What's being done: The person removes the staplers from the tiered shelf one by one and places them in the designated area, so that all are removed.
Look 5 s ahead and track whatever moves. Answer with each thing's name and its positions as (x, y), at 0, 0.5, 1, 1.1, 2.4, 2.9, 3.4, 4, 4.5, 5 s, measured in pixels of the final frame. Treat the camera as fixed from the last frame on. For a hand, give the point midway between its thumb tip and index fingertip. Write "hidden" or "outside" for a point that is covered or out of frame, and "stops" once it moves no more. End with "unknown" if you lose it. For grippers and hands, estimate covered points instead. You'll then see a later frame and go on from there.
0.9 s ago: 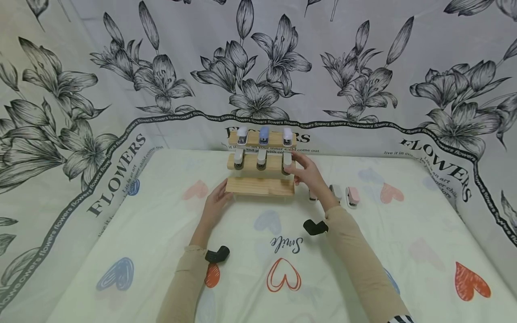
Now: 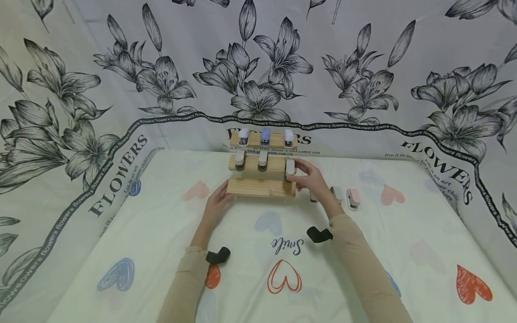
grey mini stapler: (290, 169) (296, 181) (307, 203) (310, 207) (315, 224) stops
right hand: (285, 167) (292, 178) (304, 200) (307, 206) (312, 223) stops

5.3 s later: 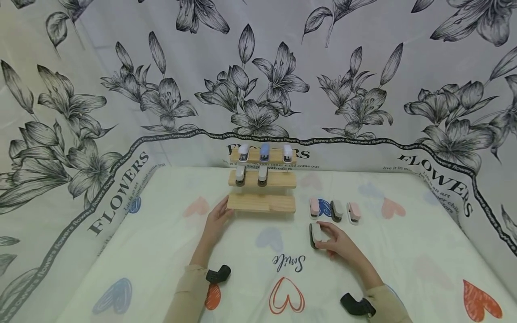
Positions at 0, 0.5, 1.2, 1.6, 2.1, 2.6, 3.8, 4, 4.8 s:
right hand: (311, 233) (312, 234) (310, 231) (310, 235) (309, 232) (290, 193) (260, 172) stops

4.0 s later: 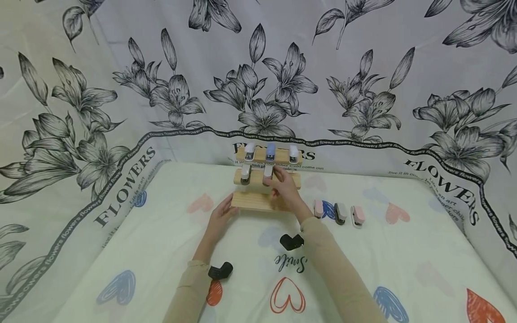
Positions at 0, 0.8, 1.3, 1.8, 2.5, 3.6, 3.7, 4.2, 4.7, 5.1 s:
grey mini stapler: (268, 174) (270, 176) (272, 178) (277, 182) (287, 188) (311, 209) (315, 211) (330, 221) (340, 235) (346, 239)
right hand: (263, 171) (265, 173) (267, 176) (273, 179) (282, 185) (307, 206) (310, 208) (326, 219) (336, 232) (341, 237)

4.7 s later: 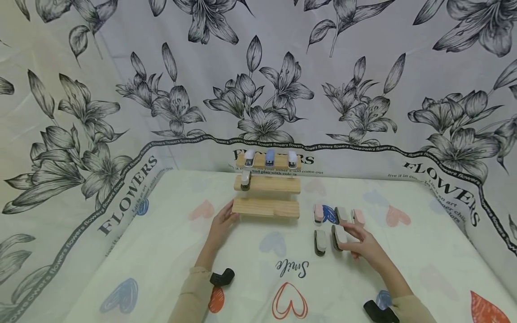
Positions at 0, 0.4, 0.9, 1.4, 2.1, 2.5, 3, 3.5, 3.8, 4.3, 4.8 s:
grey mini stapler: (338, 237) (345, 241) stops
right hand: (335, 234) (341, 240) (343, 244) (343, 244) (343, 241) (334, 226) (308, 201) (289, 195) (281, 193) (269, 194) (264, 193)

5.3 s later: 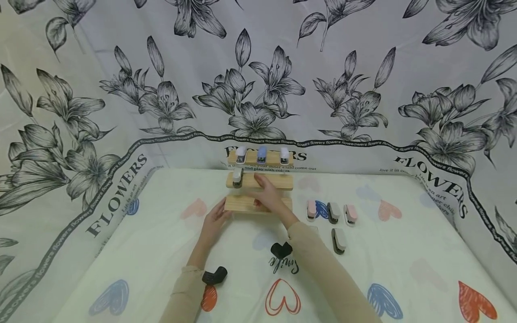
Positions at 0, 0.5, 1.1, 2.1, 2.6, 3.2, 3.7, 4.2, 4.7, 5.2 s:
grey mini stapler: (238, 178) (238, 178) (236, 177) (241, 180) (246, 183) (253, 187) (259, 194) (273, 197) (281, 201) (292, 205)
right hand: (245, 183) (232, 179) (227, 173) (233, 179) (240, 183) (246, 186) (253, 192) (267, 197) (275, 201) (287, 204)

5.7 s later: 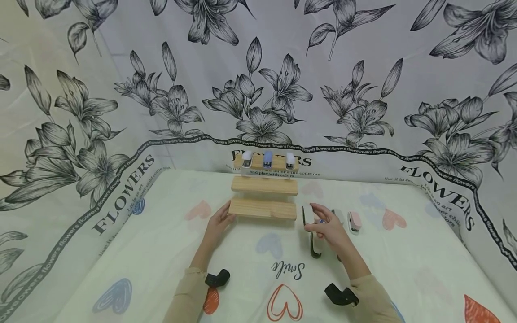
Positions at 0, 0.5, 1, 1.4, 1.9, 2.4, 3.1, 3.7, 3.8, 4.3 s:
grey mini stapler: (308, 216) (323, 222) (335, 230) (347, 235) (360, 245) (363, 249) stops
right hand: (303, 215) (319, 222) (332, 230) (344, 236) (357, 244) (360, 248) stops

